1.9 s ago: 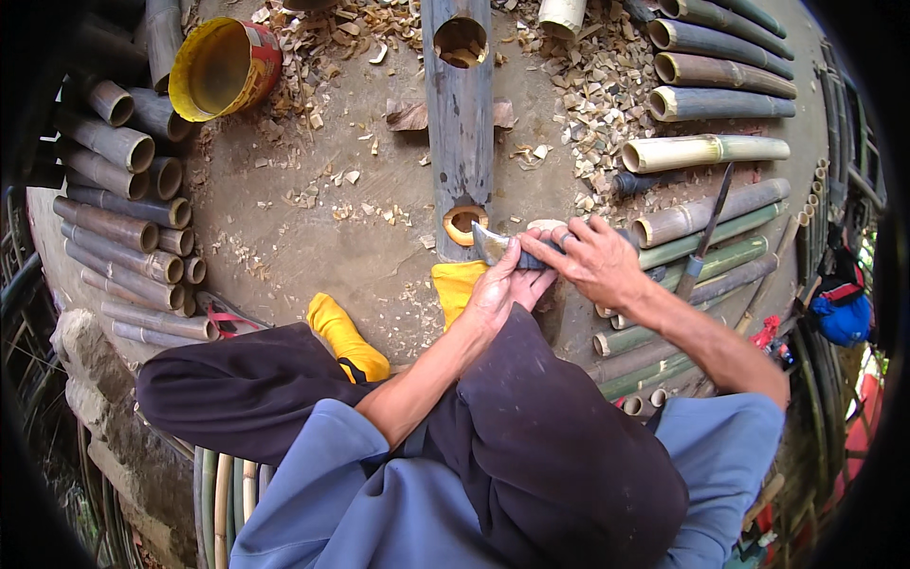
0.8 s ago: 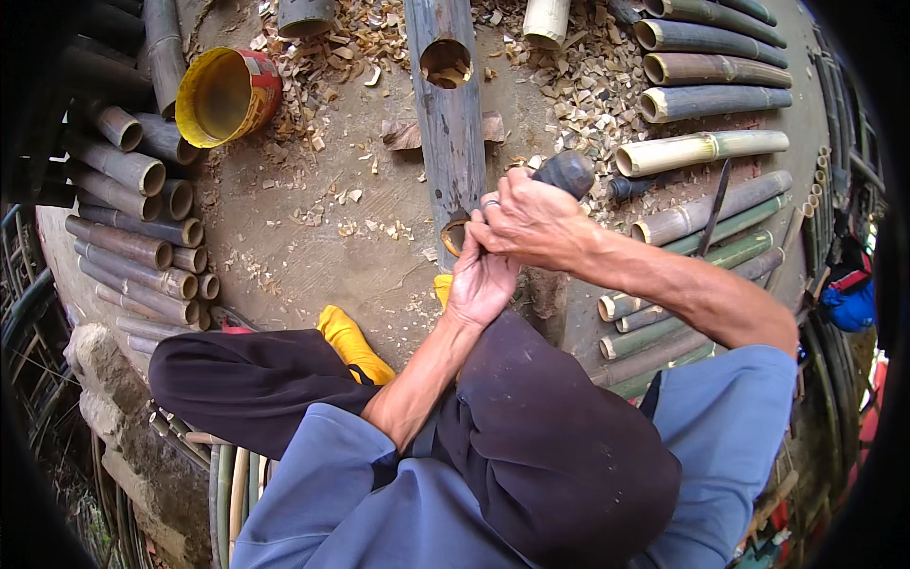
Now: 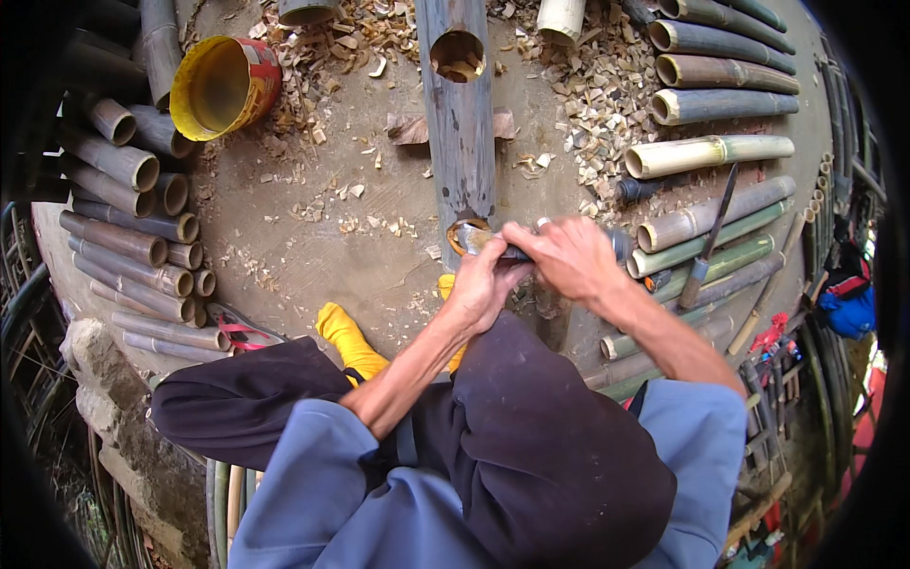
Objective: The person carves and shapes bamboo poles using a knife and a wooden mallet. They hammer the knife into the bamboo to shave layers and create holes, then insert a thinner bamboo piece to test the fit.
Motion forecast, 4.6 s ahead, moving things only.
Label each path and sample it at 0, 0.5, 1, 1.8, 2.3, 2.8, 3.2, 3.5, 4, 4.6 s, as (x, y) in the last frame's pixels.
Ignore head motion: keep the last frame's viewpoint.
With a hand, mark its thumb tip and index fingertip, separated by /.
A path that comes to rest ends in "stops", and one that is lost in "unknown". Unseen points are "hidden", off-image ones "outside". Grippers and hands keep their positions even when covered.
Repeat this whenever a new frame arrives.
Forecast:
curved carving knife with black wrapped handle: (523, 249) (517, 244) (477, 227) (439, 317) (420, 310) (426, 317) (391, 269) (407, 236) (404, 220) (395, 250)
left hand: (502, 236)/(522, 232) (494, 229)/(514, 231) (453, 285)/(440, 254) (408, 342)/(403, 318) (382, 336)/(377, 311) (415, 346)/(407, 329) (356, 298)/(352, 277) (366, 258)/(363, 239) (345, 209)/(353, 196) (335, 253)/(344, 235)
right hand: (532, 252)/(517, 231) (516, 246)/(513, 229) (483, 281)/(496, 215) (425, 308)/(406, 303) (414, 299)/(391, 287) (430, 320)/(418, 312) (398, 273)/(383, 262) (419, 253)/(405, 233) (397, 230)/(399, 203) (394, 269)/(385, 239)

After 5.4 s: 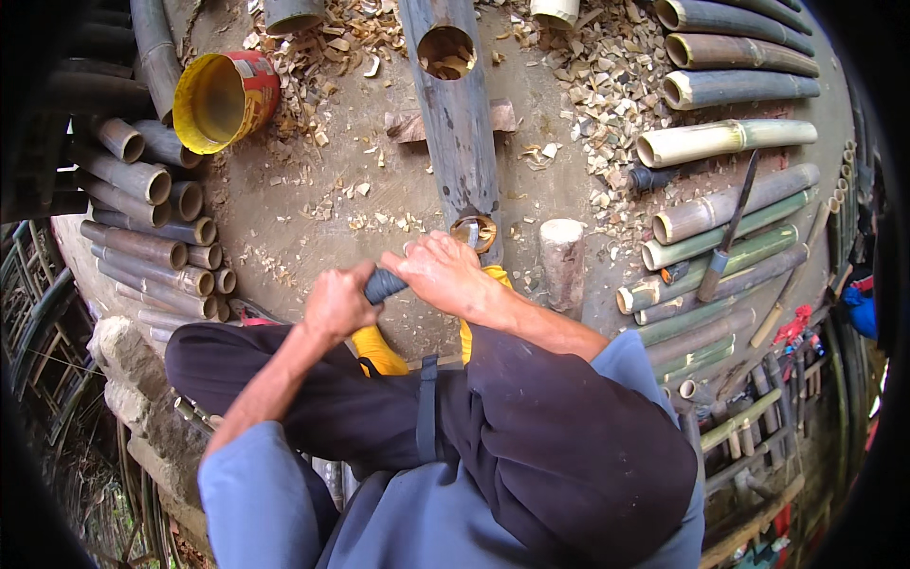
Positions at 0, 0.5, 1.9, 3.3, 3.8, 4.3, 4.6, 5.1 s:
curved carving knife with black wrapped handle: (407, 272) (420, 294) (428, 304) (532, 217) (531, 266) (526, 262) (524, 237) (536, 264)
left hand: (375, 302)/(369, 276) (397, 320)/(392, 299) (412, 335)/(406, 312) (506, 348)/(490, 269) (528, 245)/(533, 255) (528, 243)/(536, 252) (487, 226)/(513, 215) (523, 247)/(540, 248)
right hand: (413, 272)/(400, 264) (421, 280)/(404, 276) (433, 303)/(421, 293) (502, 282)/(506, 228) (549, 295)/(539, 246) (554, 291)/(543, 238) (543, 236)/(516, 208) (568, 282)/(526, 246)

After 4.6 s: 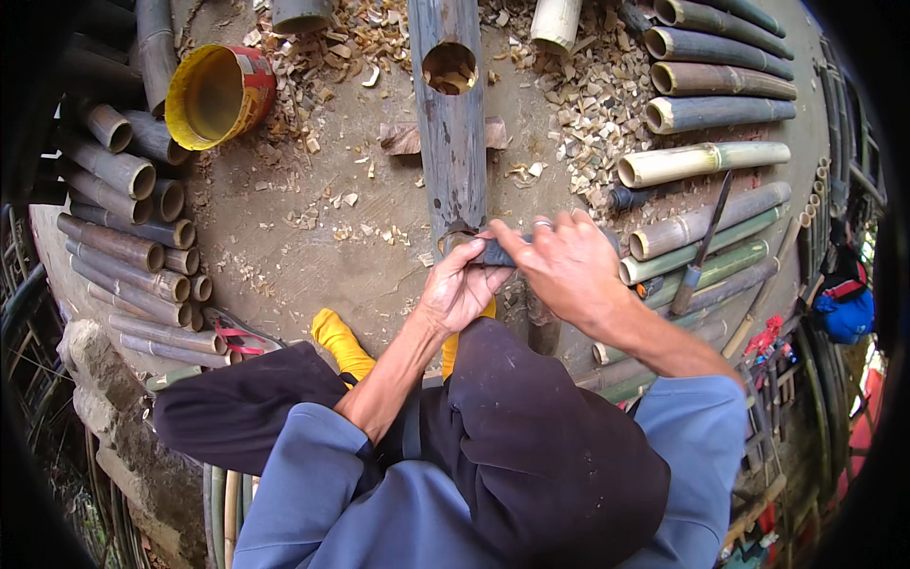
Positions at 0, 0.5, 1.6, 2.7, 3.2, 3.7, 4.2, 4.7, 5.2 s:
curved carving knife with black wrapped handle: (512, 252) (519, 280) (476, 306) (416, 293) (398, 300) (396, 300) (412, 323) (390, 289) (394, 295)
left hand: (476, 240)/(501, 231) (507, 262)/(523, 264) (477, 280)/(481, 297) (367, 331)/(360, 292) (369, 323)/(366, 299) (362, 320)/(360, 301) (404, 352)/(393, 333) (367, 316)/(362, 288) (379, 321)/(376, 295)
right hand: (531, 251)/(505, 225) (549, 297)/(510, 262) (473, 328)/(476, 282) (411, 317)/(392, 280) (403, 311)/(388, 288) (398, 308)/(386, 285) (421, 325)/(410, 313) (392, 289)/(384, 282) (400, 288)/(377, 279)

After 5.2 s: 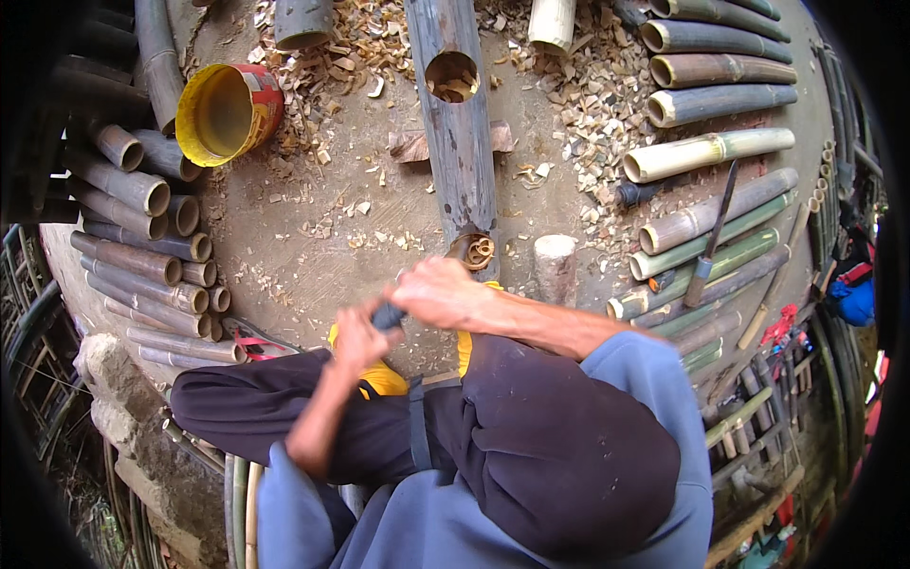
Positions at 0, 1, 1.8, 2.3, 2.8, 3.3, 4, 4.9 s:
curved carving knife with black wrapped handle: (409, 299) (398, 269) (405, 255) (405, 262) (419, 240) (432, 327) (419, 242) (505, 288)
left hand: (396, 325)/(392, 300) (361, 288)/(367, 266) (359, 264)/(359, 248) (364, 281)/(365, 258) (364, 234)/(367, 225) (429, 359)/(421, 348) (367, 235)/(369, 227) (518, 288)/(505, 279)
right hand: (415, 292)/(393, 284) (410, 281)/(399, 262) (417, 256)/(408, 240) (415, 261)/(403, 250) (425, 248)/(418, 225) (440, 315)/(434, 310) (428, 243)/(424, 229) (518, 324)/(528, 290)

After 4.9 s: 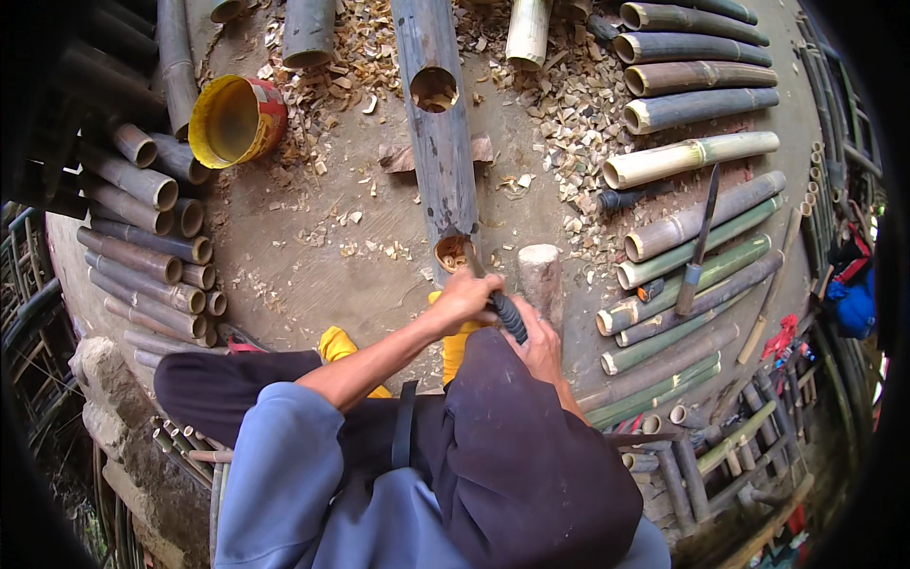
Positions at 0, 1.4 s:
curved carving knife with black wrapped handle: (493, 296) (528, 240)
left hand: (507, 295)/(495, 289) (509, 241)/(518, 234)
right hand: (507, 331)/(516, 296) (561, 220)/(557, 213)

